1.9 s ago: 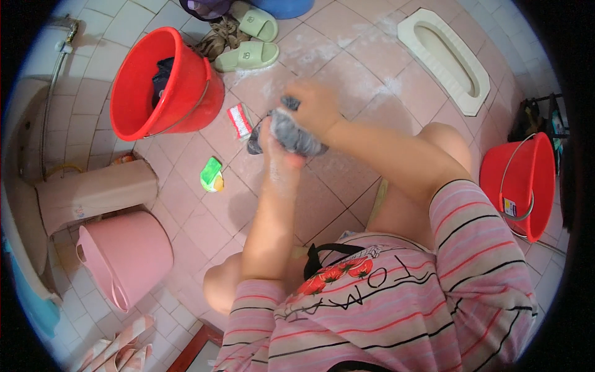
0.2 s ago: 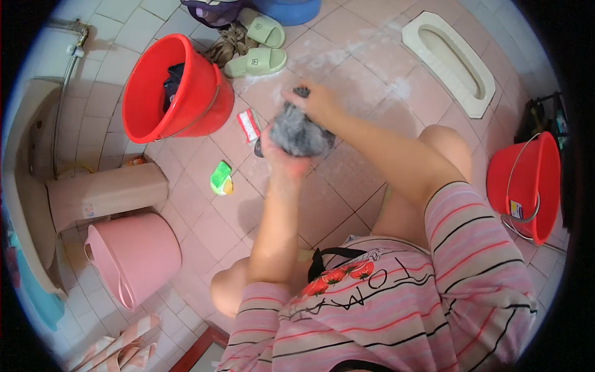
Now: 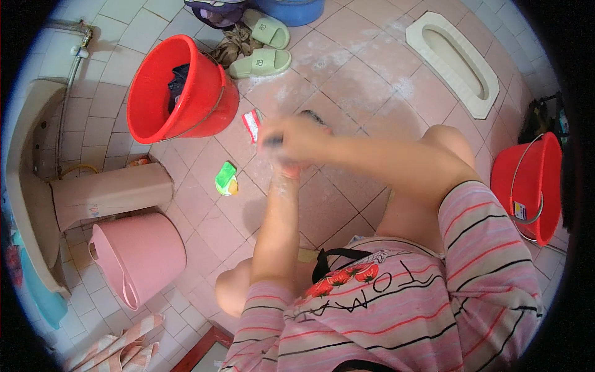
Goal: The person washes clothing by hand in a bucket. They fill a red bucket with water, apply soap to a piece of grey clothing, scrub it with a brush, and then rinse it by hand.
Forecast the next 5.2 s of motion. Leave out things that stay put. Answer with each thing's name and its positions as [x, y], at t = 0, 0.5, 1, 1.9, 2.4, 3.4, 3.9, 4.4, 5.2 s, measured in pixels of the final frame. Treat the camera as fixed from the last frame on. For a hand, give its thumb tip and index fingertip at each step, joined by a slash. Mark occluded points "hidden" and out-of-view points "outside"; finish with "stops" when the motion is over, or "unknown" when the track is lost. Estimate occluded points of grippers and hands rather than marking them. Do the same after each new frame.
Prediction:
grey soapy garment: [299, 132] [309, 127] [301, 142] [289, 137] [311, 145] [302, 127] [300, 136] [287, 121] [305, 135]
left hand: [263, 127]/[294, 110] [275, 120]/[295, 114] [282, 126]/[293, 125] [266, 131]/[282, 130] [286, 122]/[305, 111] [270, 113]/[290, 100] [284, 113]/[296, 104] [313, 127]/[306, 114] [281, 108]/[304, 105]
right hand: [266, 154]/[264, 148] [280, 158]/[288, 150] [275, 191]/[280, 178] [274, 192]/[273, 184] [294, 121]/[300, 119] [294, 90]/[297, 98] [293, 121]/[294, 110] [288, 90]/[289, 80] [301, 98]/[295, 70]

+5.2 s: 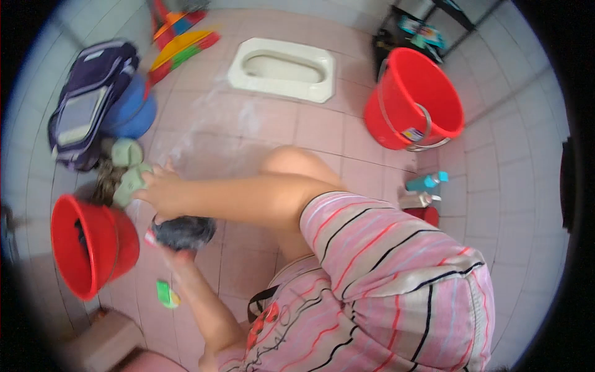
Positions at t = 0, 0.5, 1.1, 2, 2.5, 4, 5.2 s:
grey soapy garment: [184, 232] [181, 225] [178, 232] [179, 229] [177, 227] [230, 42] hidden
empty red bucket: [413, 100] [418, 101] [340, 83] [285, 80] [285, 80] [289, 77] [196, 111]
shower head with hose: hidden hidden hidden [373, 5] [405, 104] hidden hidden
red bucket of dark clothes: [93, 246] [93, 246] [93, 246] [93, 246] [93, 246] [93, 246] [81, 263]
left hand: [154, 223]/[168, 208] [156, 226]/[166, 214] [151, 236]/[161, 221] [154, 233]/[165, 218] [150, 230]/[160, 218] [224, 6]/[240, 14] [95, 273]/[95, 273]
right hand: [155, 212]/[138, 192] [405, 107]/[415, 100] [317, 113]/[318, 107] outside [438, 62]/[436, 60] [339, 82]/[335, 81] [235, 123]/[217, 109]

